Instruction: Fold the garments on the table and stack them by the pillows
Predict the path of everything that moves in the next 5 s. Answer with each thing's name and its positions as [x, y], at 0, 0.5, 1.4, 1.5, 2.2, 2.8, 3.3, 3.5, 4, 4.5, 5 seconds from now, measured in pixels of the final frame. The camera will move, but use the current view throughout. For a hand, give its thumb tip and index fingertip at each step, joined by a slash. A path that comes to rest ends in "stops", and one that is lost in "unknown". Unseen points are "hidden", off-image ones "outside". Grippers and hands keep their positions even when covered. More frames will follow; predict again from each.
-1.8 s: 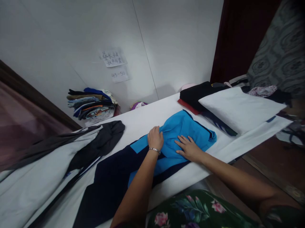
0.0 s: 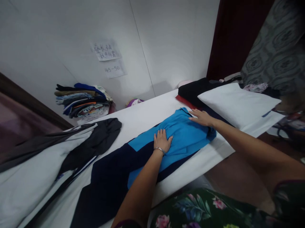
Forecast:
blue and navy garment: [157, 147] [159, 145] [169, 145] [170, 144] [167, 147] [168, 147] [160, 149] [156, 151] [156, 151] [157, 151] [154, 152]
left hand: [172, 136]/[164, 130] [172, 135]/[165, 129] [176, 157]/[171, 144] [174, 159]/[170, 146] [105, 170]/[98, 174] [138, 149]/[132, 143] [163, 139]/[163, 136] [162, 139]/[162, 136] stops
right hand: [189, 119]/[188, 112] [196, 126]/[195, 118] [177, 149]/[171, 138] [176, 150]/[172, 139] [179, 151]/[174, 139] [173, 145]/[169, 135] [169, 136]/[165, 131] [171, 120]/[170, 115] [174, 114]/[173, 113] [178, 113]/[181, 114] [173, 123]/[172, 119]

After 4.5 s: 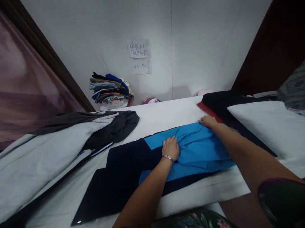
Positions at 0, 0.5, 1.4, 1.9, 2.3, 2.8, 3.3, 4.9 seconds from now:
blue and navy garment: [169, 155] [167, 154] [168, 151] [168, 151] [169, 150] [169, 151] [172, 149] [185, 150]
left hand: [177, 143]/[179, 139] [177, 143]/[179, 139] [175, 140]/[176, 134] [191, 151]/[195, 145] [198, 162]/[193, 143] [183, 154]/[191, 146] [193, 146]/[183, 136] [141, 145]/[136, 145]
right hand: [199, 120]/[201, 122] [192, 129]/[191, 125] [248, 147]/[242, 140] [240, 154]/[233, 142] [230, 156]/[225, 141] [223, 158]/[211, 150] [193, 140]/[192, 131] [192, 137]/[190, 130]

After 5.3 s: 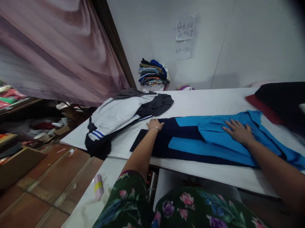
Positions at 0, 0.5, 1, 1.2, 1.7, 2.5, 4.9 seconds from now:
blue and navy garment: [212, 137] [198, 134] [194, 135] [195, 134] [197, 135] [213, 136] [241, 140]
left hand: [163, 122]/[156, 120] [214, 138]/[212, 129] unknown
right hand: [224, 128]/[225, 121] [221, 126]/[223, 120] [242, 126]/[248, 119] [242, 125]/[246, 119] [236, 121]/[241, 116] [208, 135]/[206, 127] unknown

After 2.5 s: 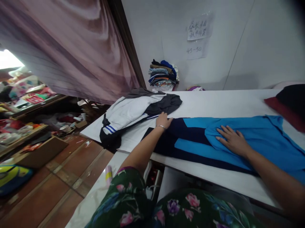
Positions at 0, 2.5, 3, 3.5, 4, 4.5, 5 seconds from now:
blue and navy garment: [222, 139] [255, 145] [250, 144] [252, 143] [251, 142] [245, 142] [246, 143]
left hand: [173, 119]/[168, 116] [297, 124]/[289, 99] [287, 125]/[278, 103] outside/[270, 113] [240, 110]/[239, 109] [220, 115]/[216, 115] [251, 140]/[243, 127]

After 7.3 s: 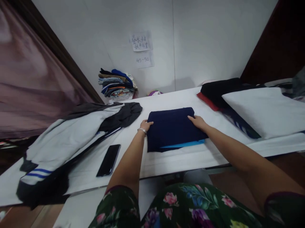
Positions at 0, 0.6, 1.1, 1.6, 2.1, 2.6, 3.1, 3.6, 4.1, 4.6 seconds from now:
blue and navy garment: [174, 129] [175, 129] [174, 129] [173, 130] [175, 131] [175, 130] [174, 130] [174, 129] [178, 114] [178, 131]
left hand: [155, 122]/[150, 120] [166, 141]/[164, 131] [165, 138]/[164, 130] [170, 131]/[166, 123] [171, 131]/[166, 123] [164, 128]/[163, 122] [145, 137]/[150, 128] [151, 132]/[154, 123] [144, 108]/[147, 110] [154, 120]/[151, 121]
right hand: [188, 116]/[189, 120] [205, 126]/[204, 126] [195, 134]/[193, 124] [169, 120]/[171, 114] [175, 115]/[177, 112] [191, 117]/[189, 115] [200, 131]/[193, 121] [193, 126]/[187, 120] [196, 100]/[194, 103] [190, 113]/[191, 112]

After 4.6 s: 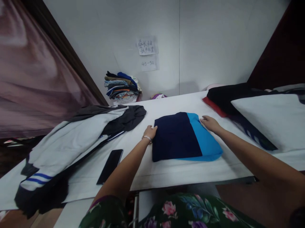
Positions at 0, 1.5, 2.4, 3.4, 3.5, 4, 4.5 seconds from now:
left hand: [159, 125]/[156, 125] [177, 132]/[171, 125] [198, 152]/[196, 150] [193, 146]/[194, 145] [192, 144]/[194, 144] [193, 148]/[194, 147] [192, 151]/[191, 150]
right hand: [197, 119]/[197, 117] [187, 116]/[187, 114] [216, 152]/[221, 142] [210, 150]/[215, 138] [212, 154]/[218, 139] [212, 145]/[209, 137] [217, 151]/[213, 145]

